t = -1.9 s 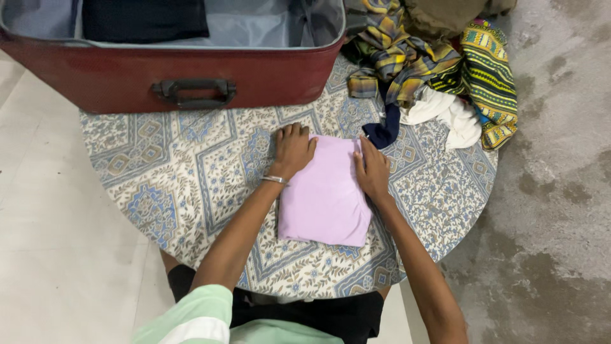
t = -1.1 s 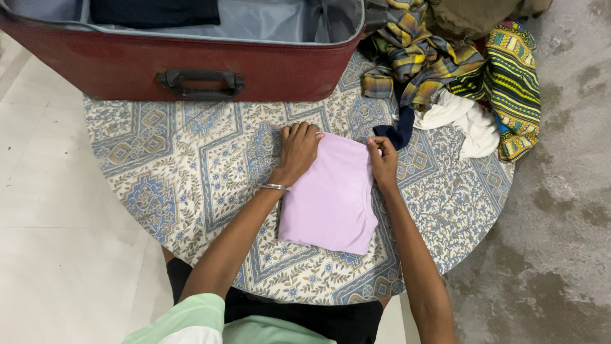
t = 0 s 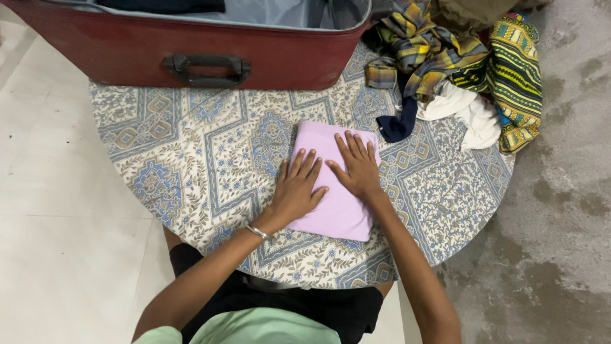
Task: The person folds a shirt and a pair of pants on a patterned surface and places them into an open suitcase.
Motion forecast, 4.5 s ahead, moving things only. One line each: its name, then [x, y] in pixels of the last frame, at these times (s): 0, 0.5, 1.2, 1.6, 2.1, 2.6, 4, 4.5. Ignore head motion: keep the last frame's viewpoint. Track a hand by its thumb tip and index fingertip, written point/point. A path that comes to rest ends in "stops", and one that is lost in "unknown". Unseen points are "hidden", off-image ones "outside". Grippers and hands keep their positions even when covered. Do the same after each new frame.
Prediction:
folded lilac shirt: [333, 181] [331, 180] [326, 183] [316, 172] [273, 65] [239, 53] [202, 97] [204, 102]
left hand: [325, 189]/[317, 160] [316, 214]/[289, 172] [298, 225]/[291, 204] [279, 185]/[273, 182] [186, 39]/[196, 54] [153, 8]/[166, 17] [153, 81]/[139, 56] [163, 81]/[156, 84]
right hand: [330, 163]/[339, 135] [335, 156]/[341, 134] [316, 159]/[324, 121] [316, 132]/[312, 124] [333, 16]/[328, 10] [298, 26]/[292, 38] [231, 85]/[236, 87] [229, 89]/[233, 90]

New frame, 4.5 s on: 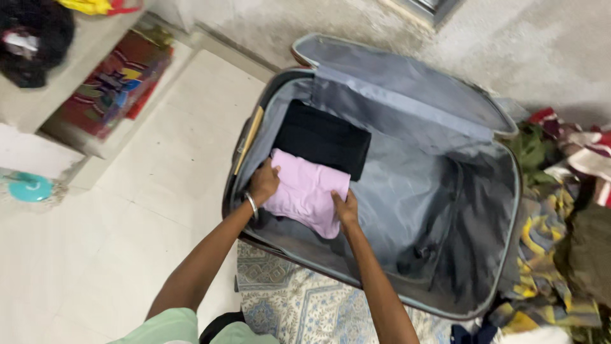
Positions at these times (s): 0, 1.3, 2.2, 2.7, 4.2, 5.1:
folded lilac shirt: [305, 192] [294, 190] [302, 189] [294, 186] [289, 181] [280, 175]
left hand: [278, 169]/[271, 164] [270, 182]/[273, 161] [280, 195]/[278, 158] [269, 211]/[274, 157] [265, 202]/[269, 144] [288, 179]/[262, 137]
right hand: [332, 192]/[335, 187] [306, 218]/[308, 180] [329, 185]/[334, 175] [304, 209]/[311, 177] [313, 224]/[312, 182] [318, 202]/[338, 179]

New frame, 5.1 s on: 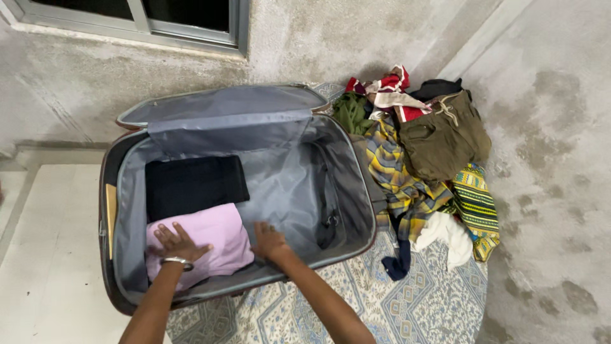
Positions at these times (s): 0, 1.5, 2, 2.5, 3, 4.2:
folded lilac shirt: [202, 244] [220, 226] stops
red suitcase: [239, 199] [259, 191] [261, 193] [288, 234] [273, 239] [276, 222]
left hand: [214, 245]/[171, 221] [352, 227]/[346, 212] [351, 223]/[338, 239] [366, 235]/[350, 242] [365, 239]/[348, 245] [389, 258]/[385, 237]
right hand: [250, 249]/[258, 220] [352, 223]/[352, 218] [357, 223]/[356, 229] [376, 237]/[372, 239] [369, 242]/[367, 236] [423, 181]/[441, 167]

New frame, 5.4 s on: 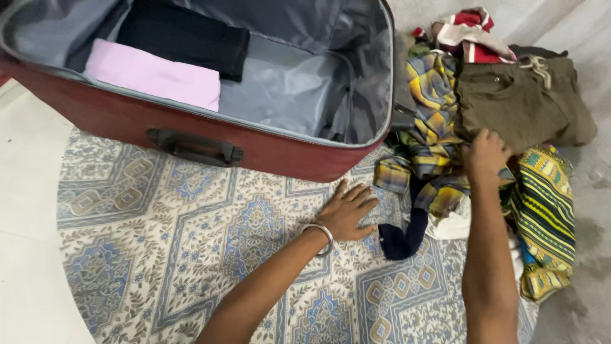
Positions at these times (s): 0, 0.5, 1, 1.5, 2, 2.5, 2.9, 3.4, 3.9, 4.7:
olive cargo pants: [520, 103] [522, 95] [533, 133] [483, 223] [471, 236] [474, 236] [455, 246] [437, 262] [434, 249] [402, 277]
left hand: [374, 228]/[376, 198] [374, 229]/[375, 199] [377, 222]/[374, 194] [380, 222]/[373, 194] [436, 220]/[404, 193] [435, 239]/[428, 229] [395, 293]/[392, 279] [349, 331]/[346, 312] [327, 277]/[319, 247] [395, 272]/[389, 249]
right hand: [464, 149]/[484, 135] [536, 131]/[543, 121] [563, 196]/[566, 189] [450, 308]/[449, 300] [429, 314]/[430, 311] [429, 310]/[438, 302] [410, 303]/[452, 301] [432, 325]/[476, 324] [461, 317]/[481, 314] [442, 320]/[434, 287]

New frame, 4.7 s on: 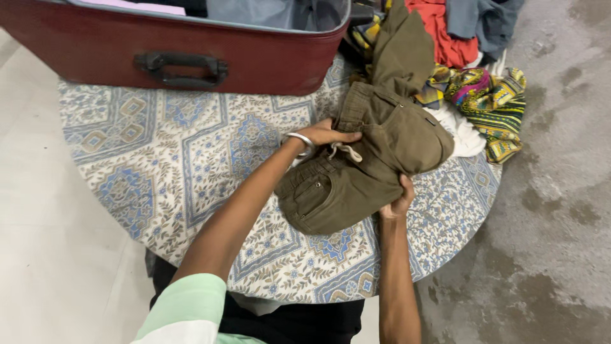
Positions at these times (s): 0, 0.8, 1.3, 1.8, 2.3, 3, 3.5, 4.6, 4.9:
olive cargo pants: [370, 161] [324, 162] [266, 147] [247, 150] [217, 143] [221, 141] [220, 144] [214, 141] [212, 150]
left hand: [357, 138]/[354, 134] [287, 136]/[276, 116] [187, 138]/[172, 119] [170, 137]/[154, 128] [98, 127]/[85, 123] [169, 130]/[160, 116] [340, 178]/[323, 155] [327, 216]/[332, 208] [331, 206]/[346, 197]
right hand: [404, 176]/[395, 158] [343, 176]/[356, 155] [329, 151]/[333, 139] [309, 147]/[312, 138] [282, 158]/[277, 148] [310, 142]/[323, 130] [344, 138]/[351, 131] [368, 138]/[361, 136] [415, 159]/[411, 147]

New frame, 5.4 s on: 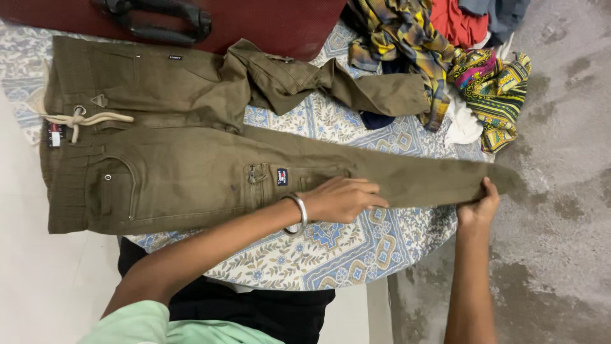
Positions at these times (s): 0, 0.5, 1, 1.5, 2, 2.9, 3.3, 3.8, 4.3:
olive cargo pants: [224, 132] [233, 135] [233, 134] [237, 130] [234, 137] [238, 134] [252, 135] [253, 139] [263, 143]
left hand: [368, 209]/[384, 206] [362, 229]/[377, 230] [365, 228]/[380, 234] [362, 234]/[370, 227] [276, 125]/[271, 99] [247, 122]/[236, 88] [262, 129]/[249, 104] [260, 132]/[247, 108] [260, 134]/[267, 99]
right hand: [488, 178]/[482, 168] [483, 199]/[493, 194] [484, 196]/[529, 205] [401, 132]/[440, 119] [358, 130]/[383, 115] [517, 93]/[519, 90] [462, 127]/[460, 132] [451, 138]/[459, 141] [452, 127]/[453, 130]

